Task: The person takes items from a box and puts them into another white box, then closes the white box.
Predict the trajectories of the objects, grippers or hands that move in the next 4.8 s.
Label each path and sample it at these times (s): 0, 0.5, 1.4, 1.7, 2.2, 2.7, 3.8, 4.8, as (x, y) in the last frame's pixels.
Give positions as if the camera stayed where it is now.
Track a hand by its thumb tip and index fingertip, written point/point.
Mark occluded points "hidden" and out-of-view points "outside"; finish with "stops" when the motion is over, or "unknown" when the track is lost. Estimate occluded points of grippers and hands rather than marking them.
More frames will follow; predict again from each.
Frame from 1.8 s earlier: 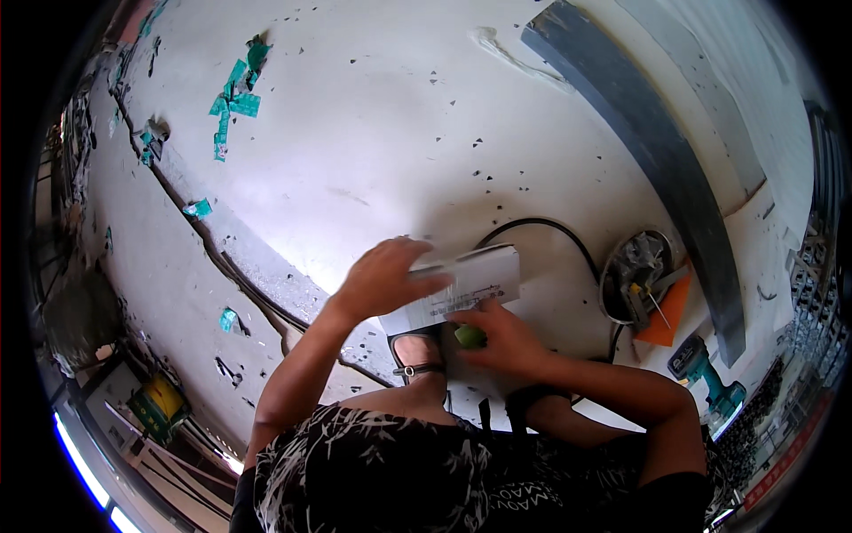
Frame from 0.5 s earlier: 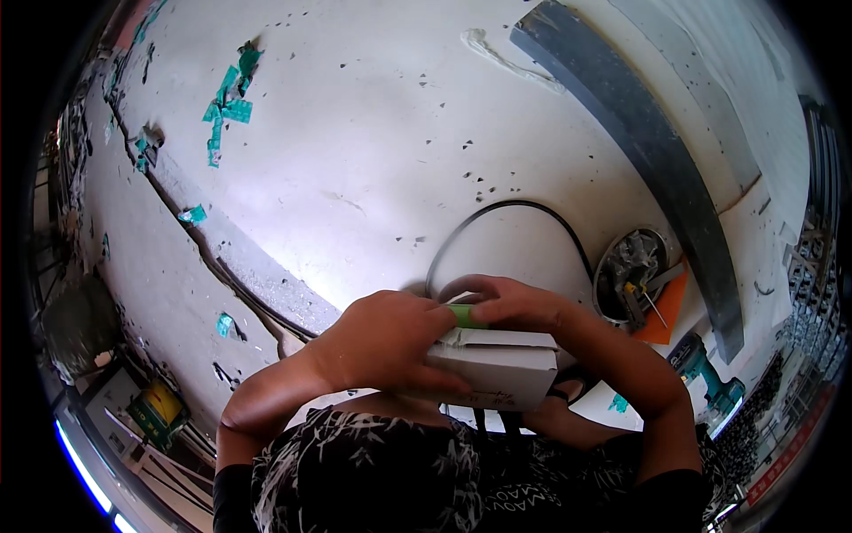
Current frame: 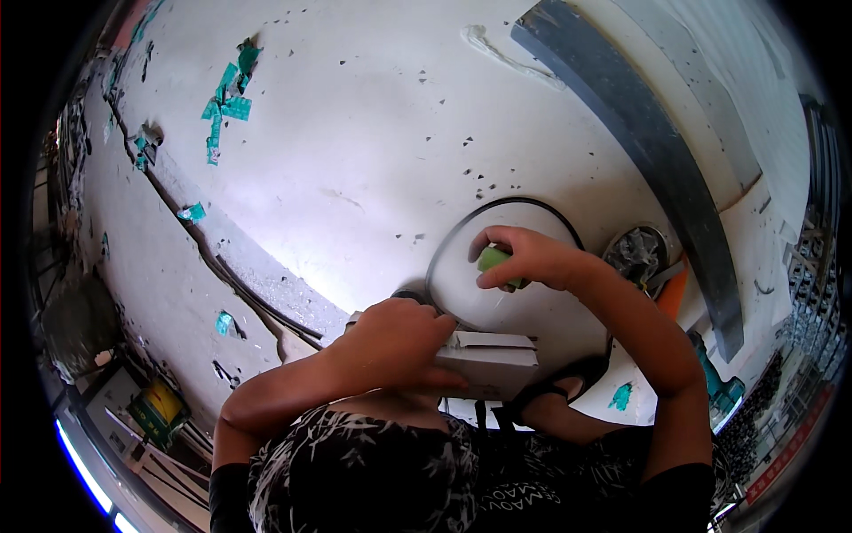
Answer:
white cardboard box: (463, 361) (426, 268) (430, 276) (471, 345) (461, 355) (439, 293) (403, 245) (465, 344)
green stretch film roll: (499, 264) (481, 292) (497, 292) (476, 297) (491, 300) hidden (481, 280) (485, 279)
left hand: (460, 382)/(430, 339) (426, 273)/(392, 262) (415, 273)/(407, 260) (468, 360)/(446, 321) (461, 370)/(429, 334) (450, 295)/(418, 274) (370, 223)/(384, 237) (473, 354)/(434, 326)
right hand: (496, 290)/(480, 273) (491, 309)/(466, 284) (492, 289)/(488, 280) (497, 290)/(465, 286) (495, 335)/(472, 297) (470, 295)/(452, 264) (477, 275)/(469, 273) (487, 311)/(456, 283)

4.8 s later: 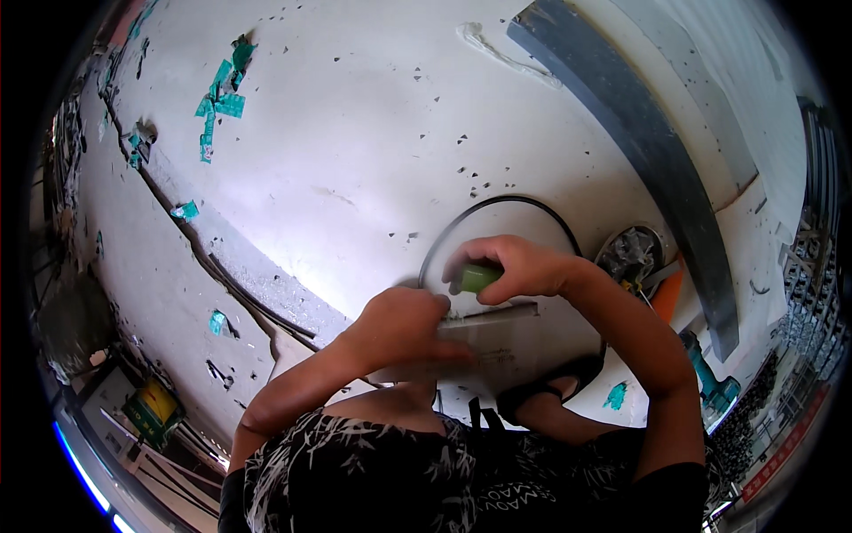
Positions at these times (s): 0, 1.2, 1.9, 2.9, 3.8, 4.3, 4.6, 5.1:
white cardboard box: (459, 344) (413, 252) (468, 335) (437, 282) (438, 252) (433, 237) (445, 242) (445, 242)
green stretch film roll: (479, 278) (492, 297) (475, 276) (454, 287) (516, 232) (451, 295) (457, 288) (467, 277)
left hand: (467, 354)/(428, 326) (390, 248)/(399, 244) (461, 355)/(439, 317) (399, 306)/(397, 269) (428, 266)/(384, 195) (381, 233)/(366, 228) (405, 231)/(381, 214) (438, 271)/(412, 230)
right hand: (481, 310)/(449, 282) (474, 299)/(474, 294) (470, 313)/(441, 265) (463, 299)/(451, 272) (495, 248)/(501, 225) (456, 306)/(435, 270) (462, 310)/(438, 283) (478, 308)/(459, 292)

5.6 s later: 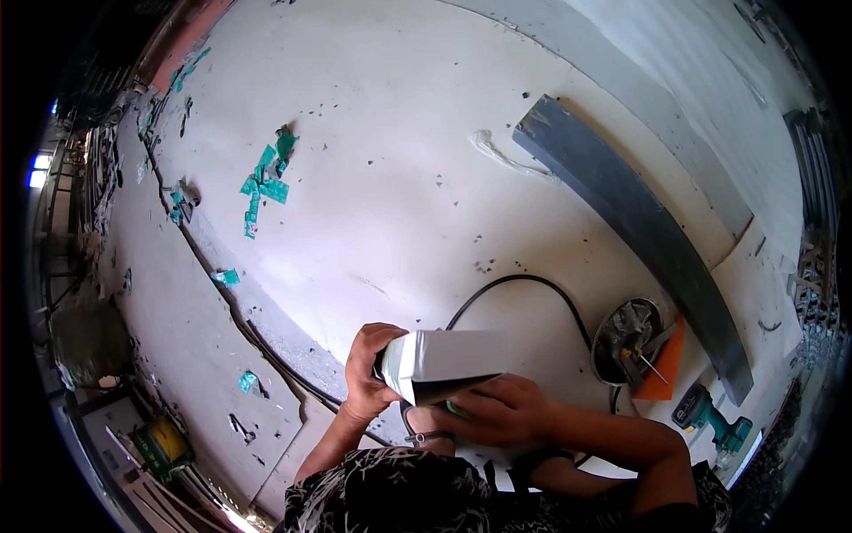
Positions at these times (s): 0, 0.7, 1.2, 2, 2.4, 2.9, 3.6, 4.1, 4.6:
white cardboard box: (443, 364) (423, 329) (431, 331) (443, 370) (443, 376) (440, 367) (436, 304) stops
green stretch film roll: (459, 405) (461, 353) (465, 349) (496, 259) (506, 266) hidden hidden hidden (474, 381)
left hand: (425, 401)/(396, 334) (415, 345)/(403, 332) (422, 272)/(415, 281) (449, 320)/(453, 302) (454, 354)/(451, 324) (399, 293)/(424, 304) (384, 276)/(412, 280) (420, 318)/(438, 306) (428, 332)/(449, 321)
right hand: (458, 418)/(444, 412) (461, 368)/(463, 345) (459, 359)/(458, 340) (478, 288)/(483, 259) (487, 283)/(493, 271) (442, 367)/(432, 370) (454, 298)/(433, 297) (468, 314)/(452, 316) (473, 361)/(463, 343)

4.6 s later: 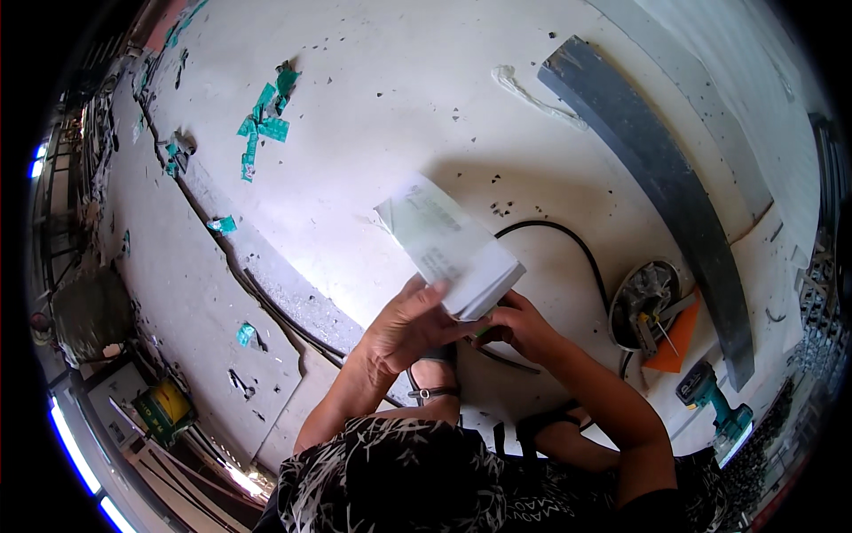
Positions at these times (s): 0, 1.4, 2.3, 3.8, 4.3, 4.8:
white cardboard box: (447, 248) (454, 247) (470, 271) (486, 325) (459, 276) (450, 276)
green stretch film roll: (485, 336) (483, 317) (462, 282) hidden hidden (502, 302)
left hand: (439, 280)/(461, 267) (467, 312)/(459, 283) (458, 306)/(440, 270) (462, 374)/(451, 305) (413, 259)/(456, 265) (413, 244)/(453, 250)
right hand: (484, 313)/(473, 293) (481, 338)/(492, 296) (461, 295)/(458, 255) (475, 304)/(458, 279) (481, 246)/(457, 252) (491, 304)/(485, 291)

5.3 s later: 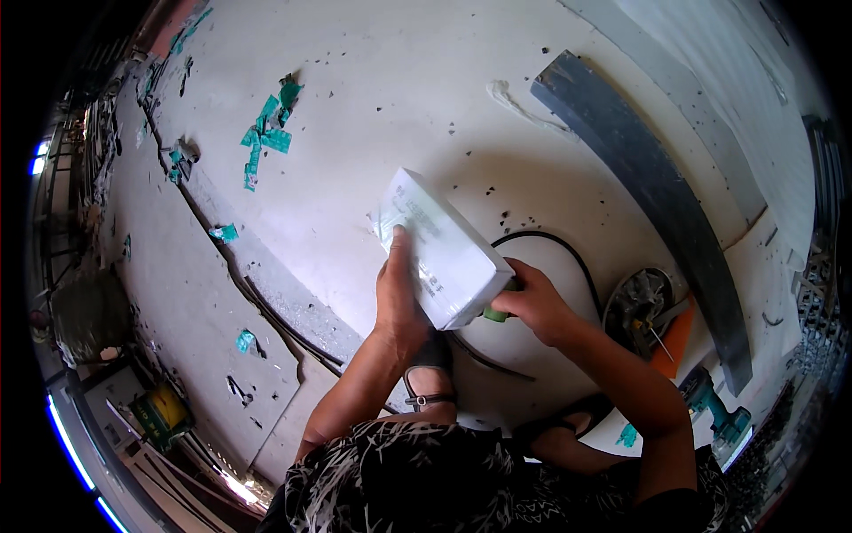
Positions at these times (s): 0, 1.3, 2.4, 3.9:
white cardboard box: (442, 251) (411, 233) (442, 285) (458, 335)
green stretch film roll: (501, 305) (476, 301) (463, 323) hidden
left hand: (399, 228)/(433, 230) (445, 271)/(451, 266) (438, 309)/(424, 281) (423, 318)/(432, 294)
right hand: (489, 302)/(481, 271) (469, 319)/(469, 289) (455, 351)/(447, 317) (447, 272)/(442, 262)

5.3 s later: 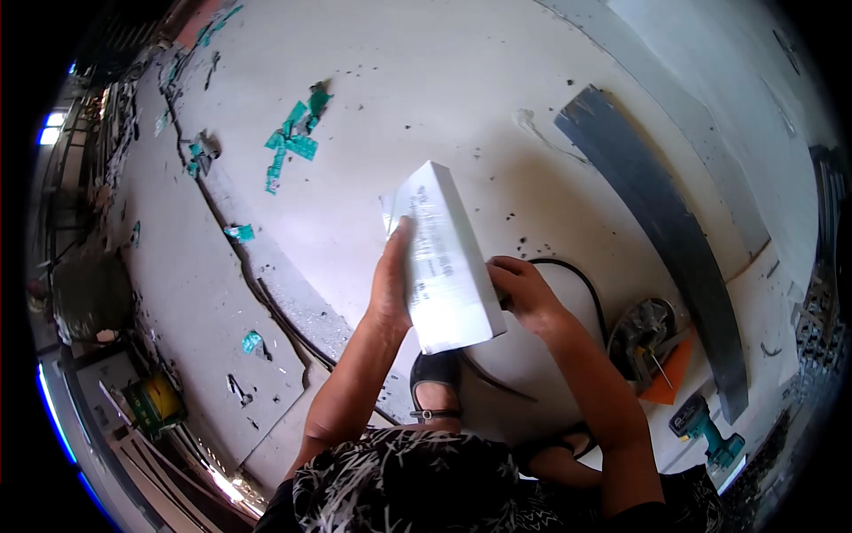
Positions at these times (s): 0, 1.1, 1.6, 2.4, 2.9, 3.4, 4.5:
white cardboard box: (443, 260) (449, 261) (473, 328) (447, 361) (477, 374) (467, 373) (483, 359)
green stretch film roll: hidden (461, 345) (481, 342) (517, 334) (548, 289) hidden hidden
left hand: (403, 223)/(434, 227) (449, 242)/(428, 239) (484, 317)/(460, 298) (475, 349)/(468, 309) (482, 387)/(490, 327) (459, 392)/(477, 339) (485, 375)/(484, 334)
right hand: (483, 267)/(475, 276) (462, 366)/(456, 337) (461, 388)/(444, 377) (497, 366)/(511, 333) (528, 291)/(528, 277) (451, 324)/(454, 331) (475, 233)/(483, 231)

